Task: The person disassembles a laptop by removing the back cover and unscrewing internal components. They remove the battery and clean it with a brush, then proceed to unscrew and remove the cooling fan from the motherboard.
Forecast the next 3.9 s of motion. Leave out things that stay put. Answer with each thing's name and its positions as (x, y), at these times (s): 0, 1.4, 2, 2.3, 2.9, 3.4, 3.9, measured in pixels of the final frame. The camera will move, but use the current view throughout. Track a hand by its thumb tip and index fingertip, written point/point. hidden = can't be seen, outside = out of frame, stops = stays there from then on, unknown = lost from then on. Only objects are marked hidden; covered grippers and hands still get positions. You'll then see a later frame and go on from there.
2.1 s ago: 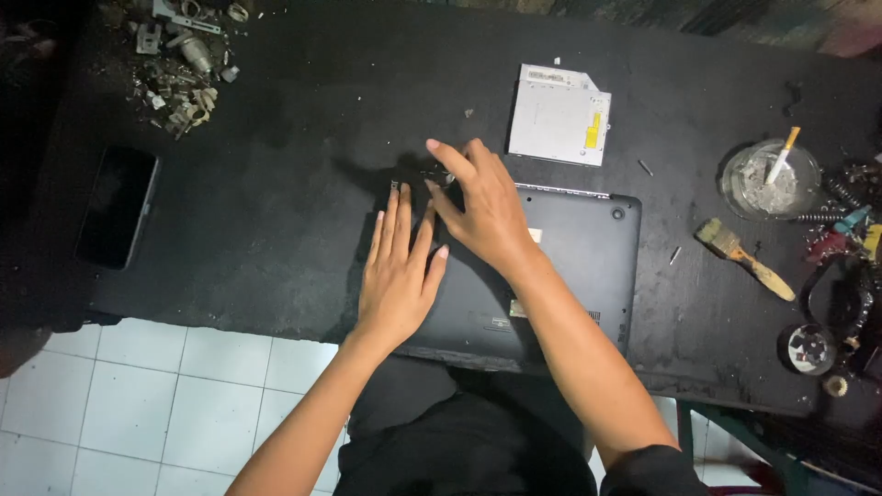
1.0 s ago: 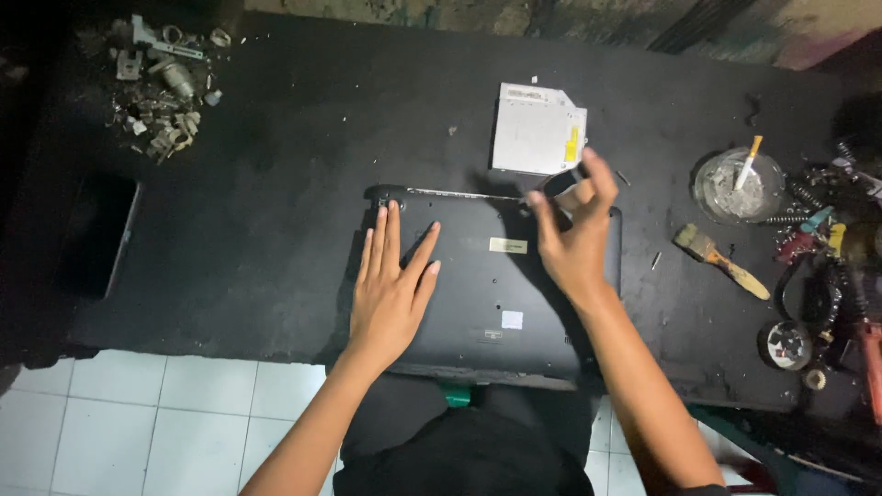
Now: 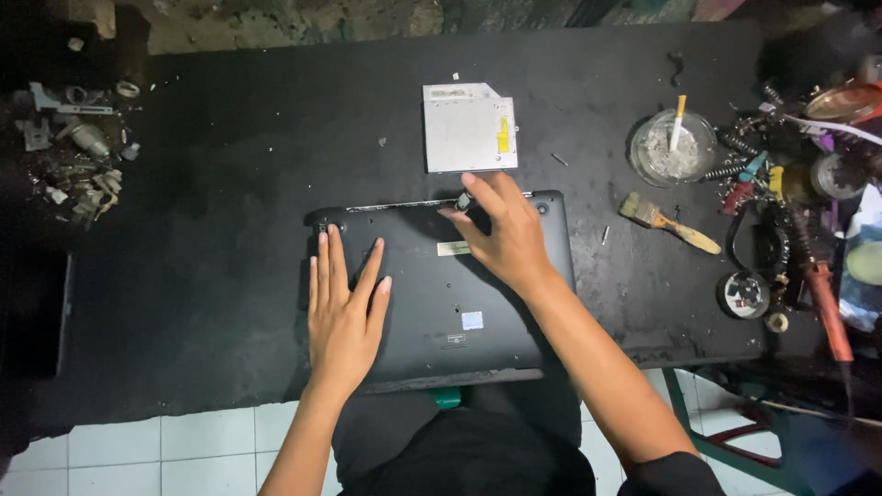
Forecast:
black and white screwdriver: (464, 201) (582, 179) (633, 362) (523, 380) (521, 386) (587, 420) (567, 395)
black laptop back cover: (444, 289) (444, 289) (444, 289) (455, 292) (459, 289) (469, 114) outside
left hand: (386, 283)/(381, 243) (388, 286)/(381, 245) (335, 294)/(301, 250) (337, 295)/(336, 276) (356, 290)/(334, 257) (294, 139)/(265, 88) outside
right hand: (457, 210)/(465, 176) (565, 199)/(604, 150) (604, 378)/(672, 332) (524, 419)/(518, 338) (519, 421)/(519, 338) (563, 428)/(616, 400) (552, 403)/(589, 375)

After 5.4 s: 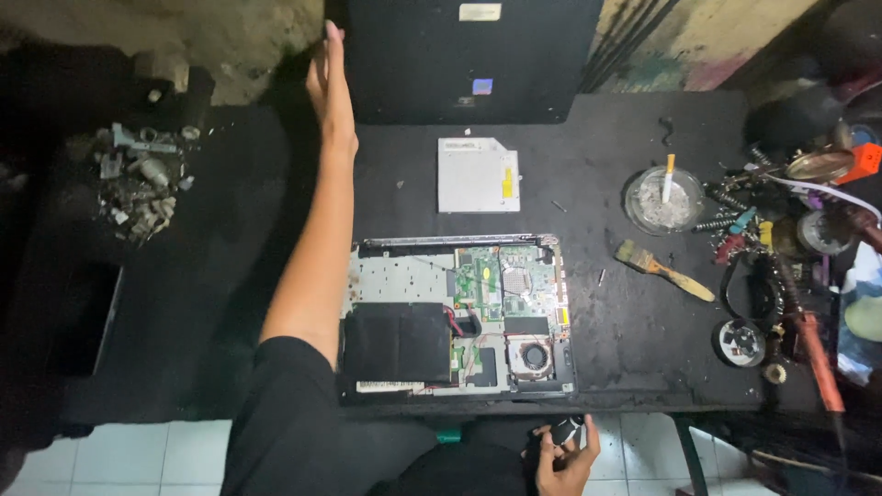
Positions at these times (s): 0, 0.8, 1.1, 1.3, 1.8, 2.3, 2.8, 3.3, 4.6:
black and white screwdriver: (566, 431) (613, 355) (569, 319) (551, 321) (450, 379) (391, 320) stops
black laptop back cover: (469, 30) (449, 120) stops
left hand: (330, 48)/(338, 29) (426, 352)/(428, 311) (429, 348)/(427, 315) (428, 347)/(427, 315) (455, 413)/(468, 383) (402, 323)/(416, 324) stops
right hand: (549, 436)/(590, 417) (593, 356)/(658, 341) (554, 332)/(610, 306) (537, 345)/(593, 304) (451, 417)/(471, 390) (514, 325)/(516, 322) (507, 323)/(510, 321) (507, 325)/(508, 319) (523, 277)/(516, 265)

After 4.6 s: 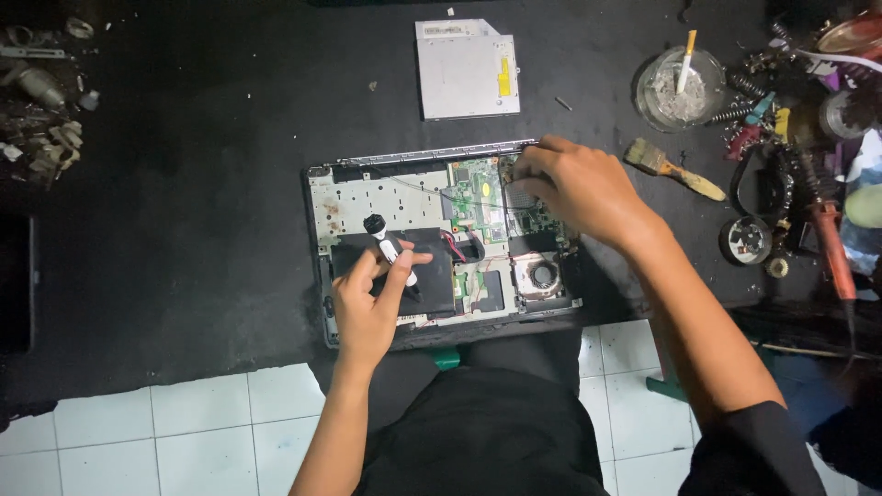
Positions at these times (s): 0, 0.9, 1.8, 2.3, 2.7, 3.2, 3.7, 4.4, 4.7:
black and white screwdriver: (390, 251) (391, 251) (390, 251) (389, 252) (390, 252) (388, 251) (387, 250) (375, 239) (472, 282)
thin black wire: (462, 201) (470, 201) (520, 91) (497, 83) (483, 98) (464, 96) (455, 94) (464, 78) (464, 78)
left hand: (404, 256)/(416, 251) (406, 256)/(416, 251) (405, 260)/(412, 257) (406, 260)/(411, 257) (406, 259)/(411, 256) (405, 260)/(410, 255) (404, 260)/(410, 251) (382, 250)/(399, 228) (466, 311)/(468, 286)
right hand: (531, 190)/(521, 176) (550, 204)/(556, 177) (584, 58)/(576, 63) (561, 46)/(561, 53) (522, 53)/(527, 51) (502, 28)/(518, 27) (512, 30)/(501, 14) (527, 328)/(513, 323) (515, 343)/(511, 288)

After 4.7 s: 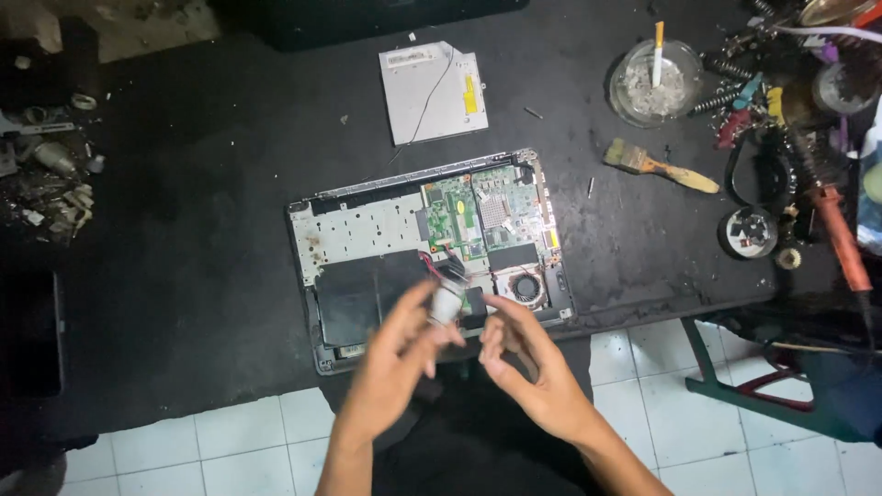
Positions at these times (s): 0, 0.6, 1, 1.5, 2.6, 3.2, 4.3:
black and white screwdriver: (445, 302) (528, 354) (608, 309) (616, 309) (603, 303) (411, 346) (373, 262)
left hand: (439, 331)/(443, 305) (497, 375)/(493, 367) (481, 354)/(490, 347) (533, 307)/(542, 274) (510, 285)/(523, 267) (413, 345)/(449, 322) (379, 264)/(380, 253)
right hand: (490, 361)/(487, 304) (522, 367)/(508, 348) (602, 322)/(615, 268) (612, 309)/(629, 267) (581, 308)/(647, 292) (435, 382)/(430, 337) (451, 254)/(455, 251)

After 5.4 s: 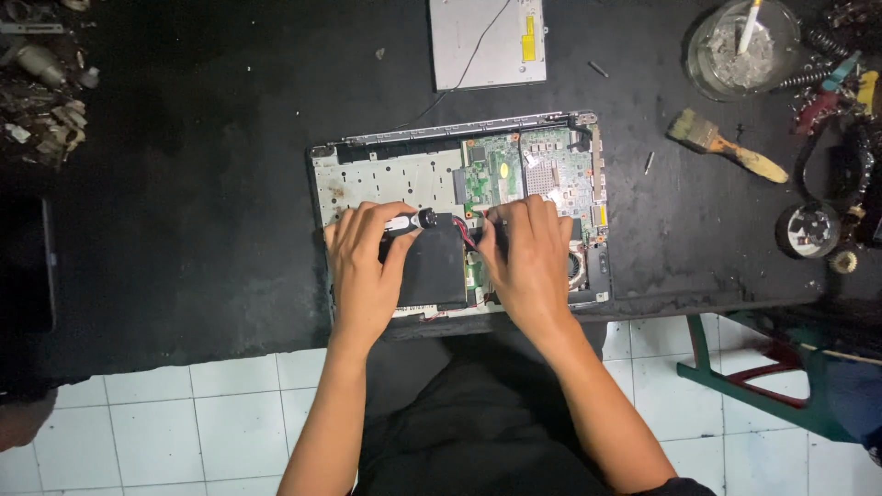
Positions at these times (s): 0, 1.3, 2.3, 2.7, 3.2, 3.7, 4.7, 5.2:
black and white screwdriver: (405, 223) (391, 217) (369, 225) (332, 230) (414, 213) stops
flat black laptop battery: (411, 267) (409, 266) (397, 267) (425, 259) (642, 242) (553, 294) (435, 323) (503, 296)
wooden-handled brush: (728, 146) (728, 146) (728, 146) (728, 146) (728, 146) (728, 146) (731, 159) (727, 307)
left hand: (413, 227)/(414, 215) (415, 225)/(408, 209) (364, 246)/(372, 244) (383, 239)/(383, 226) (420, 227)/(422, 192) (421, 286)/(455, 247) (437, 348)/(425, 289) (502, 347)/(514, 292)
right hand: (489, 226)/(495, 225) (477, 236)/(486, 235) (528, 223)/(523, 225) (486, 292)/(520, 252) (712, 281)/(701, 320) (625, 309)/(613, 307) (748, 184)/(776, 174) (805, 287)/(763, 265)

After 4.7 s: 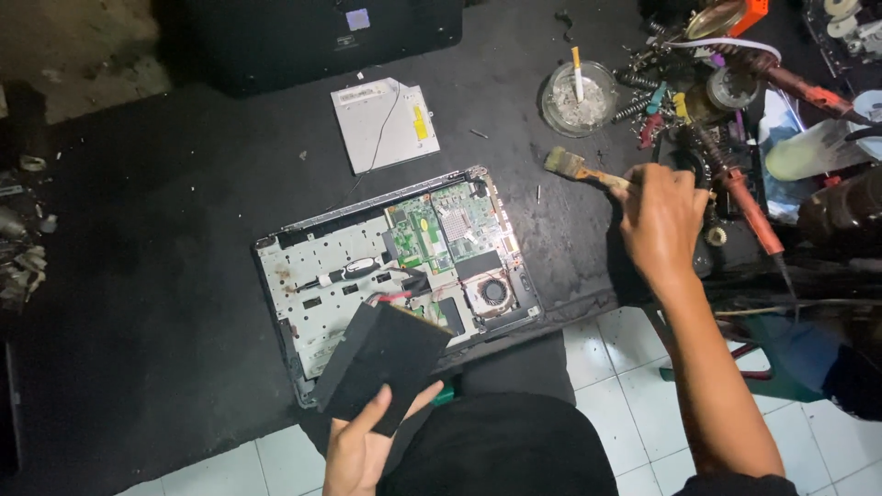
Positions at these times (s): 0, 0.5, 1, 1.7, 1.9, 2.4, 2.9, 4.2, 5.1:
flat black laptop battery: (382, 364) (437, 327) (460, 321) (440, 320) (425, 319) (416, 314) (409, 319) (442, 367) (423, 360)
wooden-handled brush: (599, 176) (598, 286) (494, 353) (486, 351) (532, 274) (440, 409) (536, 294) (451, 379) (471, 375)
left hand: (383, 383)/(369, 336) (444, 370)/(446, 321) (476, 376)/(481, 342) (356, 370)/(436, 322) (343, 351)/(419, 302) (330, 352)/(427, 315) (325, 352)/(397, 294) (331, 348)/(456, 312) (295, 346)/(421, 307)
right hand: (619, 193)/(635, 181) (639, 257)/(614, 249) (549, 374)/(510, 345) (494, 356)/(488, 378) (528, 296)/(537, 307) (477, 354)/(455, 379) (554, 338)/(533, 331) (476, 386)/(461, 417) (491, 388)/(484, 396)

